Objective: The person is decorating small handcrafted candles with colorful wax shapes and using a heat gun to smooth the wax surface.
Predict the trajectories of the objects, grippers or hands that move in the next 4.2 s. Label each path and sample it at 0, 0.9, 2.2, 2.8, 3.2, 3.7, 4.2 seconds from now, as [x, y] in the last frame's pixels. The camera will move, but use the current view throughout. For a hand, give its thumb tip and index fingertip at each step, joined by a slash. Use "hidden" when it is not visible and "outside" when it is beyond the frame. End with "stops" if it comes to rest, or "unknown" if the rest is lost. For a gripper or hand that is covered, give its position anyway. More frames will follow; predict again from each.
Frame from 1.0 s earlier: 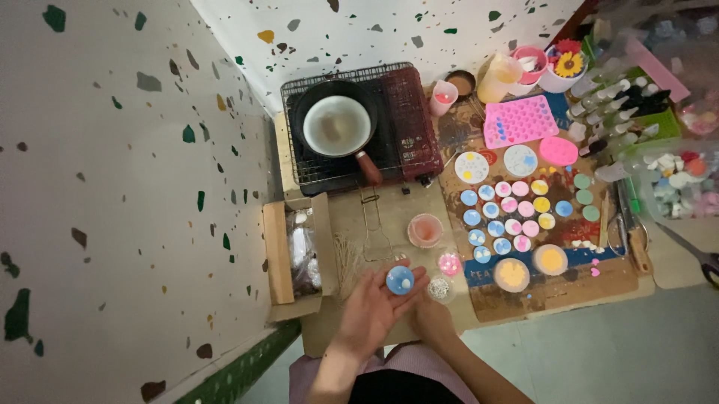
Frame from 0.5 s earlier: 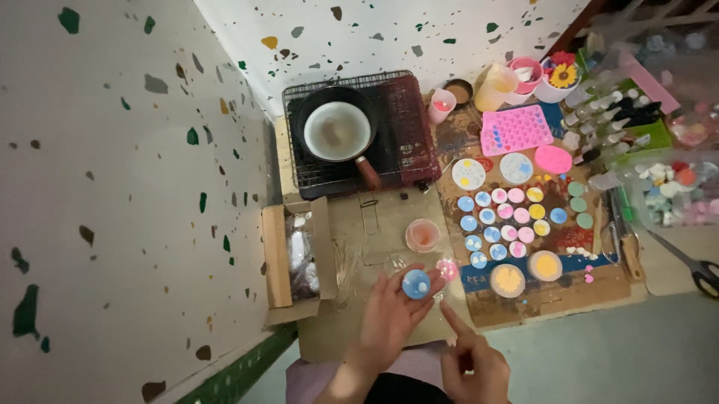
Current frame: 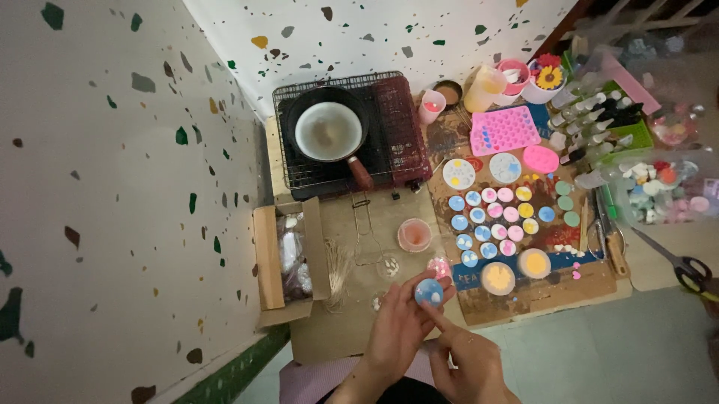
small blue tealight candle: [429, 293] [408, 281] [432, 297] [432, 299] [434, 299] [434, 301] [498, 314]
left hand: [391, 281]/[432, 271] [377, 279]/[410, 262] [395, 295]/[436, 275] [393, 294]/[435, 277] [395, 293]/[437, 276] [395, 295]/[438, 278] [456, 275]/[515, 295]
right hand: [438, 350]/[426, 310] [455, 314]/[464, 301] [431, 325]/[433, 306] [434, 346]/[423, 310] [439, 345]/[430, 311] [435, 344]/[429, 311] [546, 364]/[578, 377]

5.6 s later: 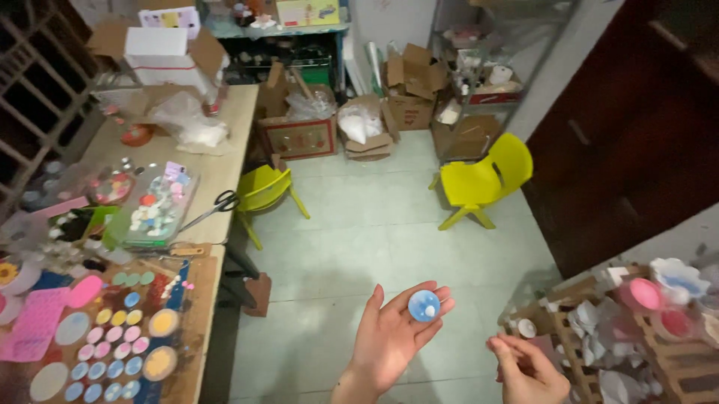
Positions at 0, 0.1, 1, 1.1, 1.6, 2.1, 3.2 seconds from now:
small blue tealight candle: [424, 305] [437, 304] [670, 379] [691, 387] outside outside outside
left hand: [379, 286]/[432, 284] [393, 284]/[445, 283] [627, 334]/[687, 368] [652, 337]/[707, 377] outside outside outside
right hand: [496, 344]/[502, 342] [510, 342]/[517, 338] outside outside outside outside outside

